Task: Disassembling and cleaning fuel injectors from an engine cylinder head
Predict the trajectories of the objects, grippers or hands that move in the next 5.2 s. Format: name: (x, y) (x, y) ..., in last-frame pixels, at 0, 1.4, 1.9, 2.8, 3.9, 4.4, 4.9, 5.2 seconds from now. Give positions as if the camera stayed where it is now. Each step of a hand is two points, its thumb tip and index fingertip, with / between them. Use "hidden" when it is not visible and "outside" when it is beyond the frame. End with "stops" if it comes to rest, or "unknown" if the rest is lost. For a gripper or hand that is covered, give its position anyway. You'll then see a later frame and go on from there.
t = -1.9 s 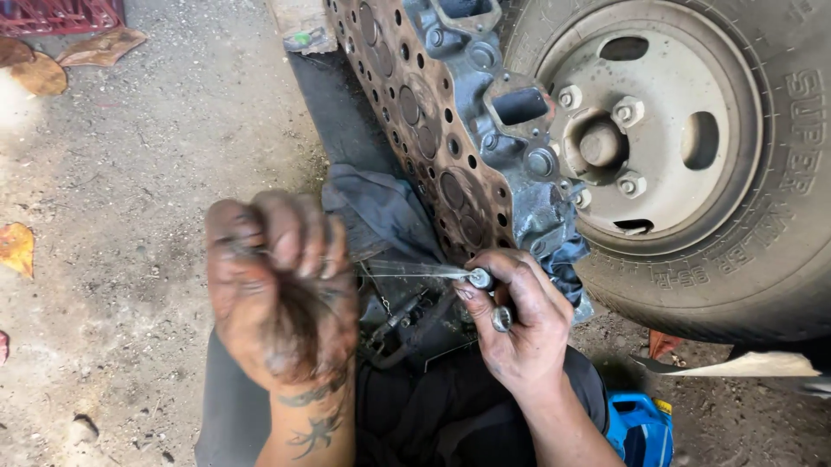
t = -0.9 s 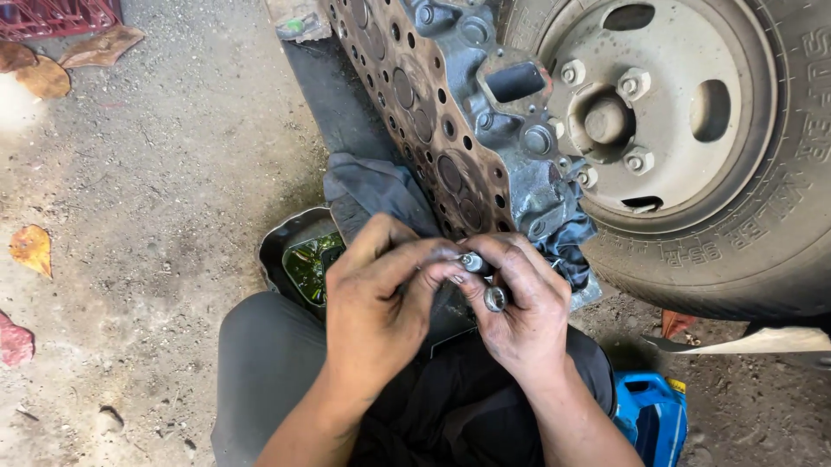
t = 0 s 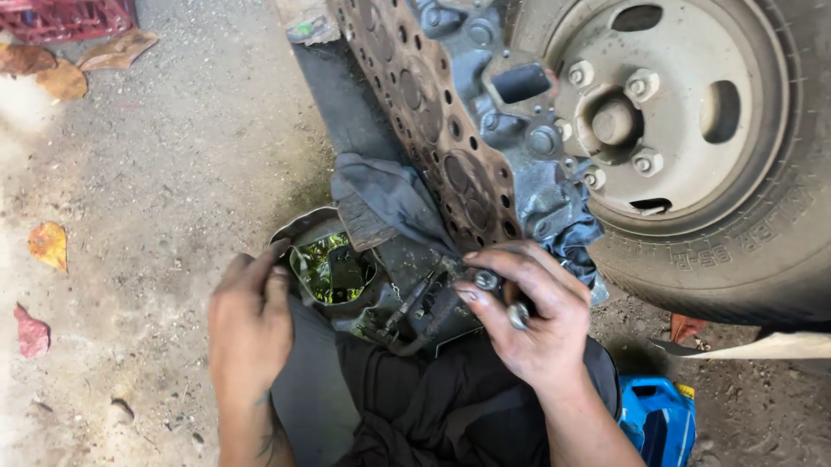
silver combination wrench: (517, 314) (486, 344) stops
small copper washer: (480, 279) (436, 302) (427, 296) (430, 302) (417, 291) (432, 294) (428, 302) (402, 290)
left hand: (278, 273)/(281, 244) (421, 312)/(423, 296) (412, 307)/(410, 286) (409, 311)/(411, 309) (410, 308)/(403, 284) (420, 316)/(415, 292) (405, 304)/(410, 301) (397, 298)/(401, 288)
right hand: (454, 289)/(468, 260) (445, 314)/(446, 298) (432, 314)/(441, 284) (453, 309)/(454, 296) (455, 311)/(442, 280) (449, 305)/(450, 289) (449, 307)/(450, 297) (451, 303)/(443, 280)

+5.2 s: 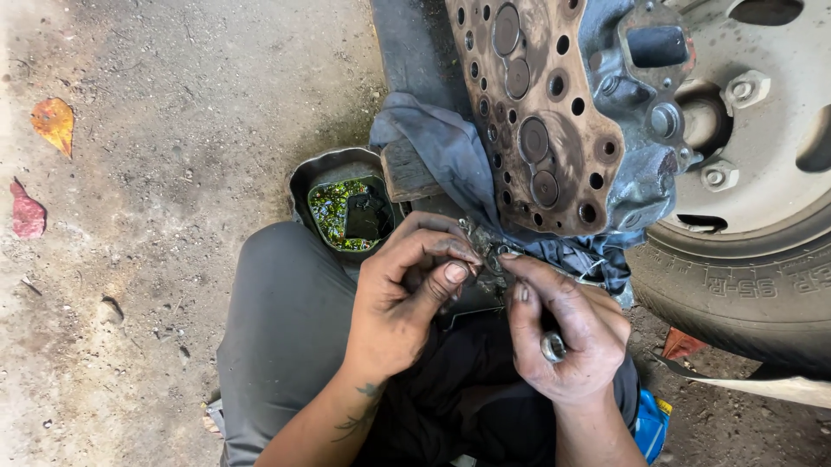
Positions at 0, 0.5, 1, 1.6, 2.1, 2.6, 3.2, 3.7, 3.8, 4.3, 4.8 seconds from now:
fuel injectors joined by black return hose: hidden hidden hidden (412, 275) (415, 285) (311, 240) (204, 136) (317, 103) (325, 103) (303, 112) (311, 165)
silver combination wrench: (553, 345) (552, 353) (551, 350) (572, 339) (575, 363) (654, 362) (653, 347) (722, 452) (710, 420) (533, 397) (525, 398)
small copper washer: (475, 265) (497, 274) (505, 288) (534, 273) (544, 296) (697, 377) hidden hidden hidden hidden hidden
left hand: (468, 272)/(473, 263) (485, 286)/(486, 274) (497, 296)/(493, 270) (249, 247)/(224, 178) (479, 324)/(475, 279) (309, 257)/(324, 254) (122, 138)/(173, 139) (366, 105)/(339, 109) (365, 93)/(319, 104) (353, 114)/(289, 89) (343, 132)/(314, 125)
right hand: (519, 288)/(518, 261) (498, 296)/(515, 277) (507, 299)/(523, 282) (535, 279)/(559, 270) (547, 300)/(569, 295) (704, 395)/(713, 371) (732, 358)/(732, 363) (768, 423)/(757, 434) (767, 397)/(753, 387) (526, 397)/(521, 379) (517, 381)/(515, 368)

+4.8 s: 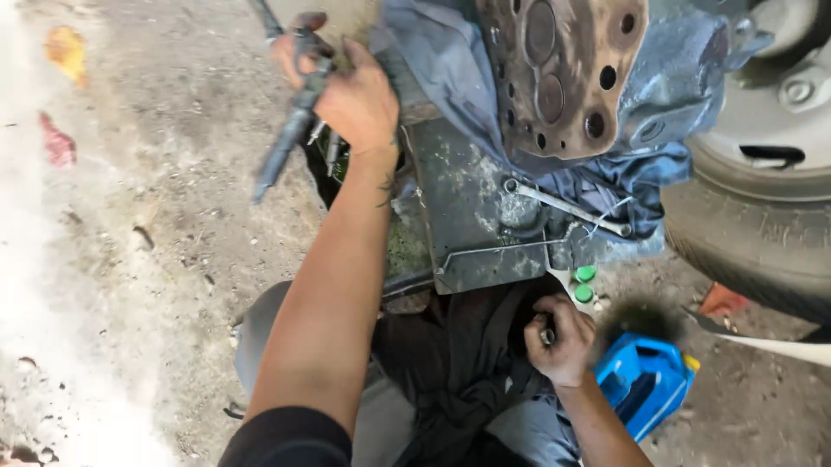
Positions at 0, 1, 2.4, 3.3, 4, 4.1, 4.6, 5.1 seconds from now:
fuel injectors joined by black return hose: (312, 78) (311, 80) (226, 17) outside outside outside outside outside
silver combination wrench: (548, 336) (543, 362) (472, 227) (515, 256) (677, 220) (702, 214) (733, 254) outside
small copper washer: hidden hidden hidden hidden (768, 37) outside outside outside
left hand: (347, 46)/(313, 33) (352, 58)/(308, 27) outside/(298, 22) outside/(142, 293) (403, 384)/(460, 416) (429, 414)/(484, 427) (411, 363)/(465, 435) (333, 331)/(436, 373)
right hand: (539, 320)/(538, 306) (537, 353)/(521, 318) (467, 218)/(473, 208) (502, 238)/(507, 226) (798, 94)/(777, 60) outside outside outside

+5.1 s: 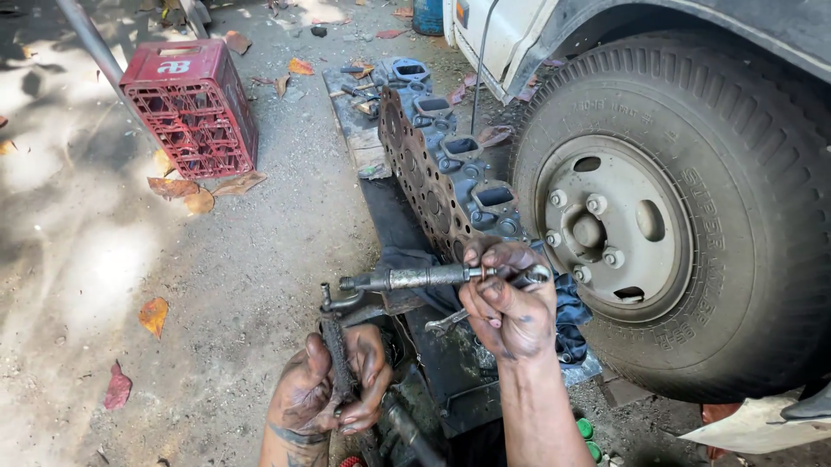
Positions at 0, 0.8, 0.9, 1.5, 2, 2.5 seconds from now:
fuel injectors joined by black return hose: (341, 370) (342, 359) (338, 360) (314, 322) (256, 299) (257, 304)
silver combination wrench: (478, 306) (531, 301) (529, 306) (591, 314) (488, 347) (483, 353)
left hand: (314, 337)/(363, 374) (313, 329)/(365, 368) (315, 333)/(365, 374) (300, 327)/(354, 329) (265, 255)/(255, 272) (263, 258)/(260, 274)
right hand: (492, 288)/(489, 261) (486, 295)/(491, 269) (476, 291)/(488, 264) (548, 299)/(544, 295) (501, 353)/(483, 330) (482, 360)/(483, 347)

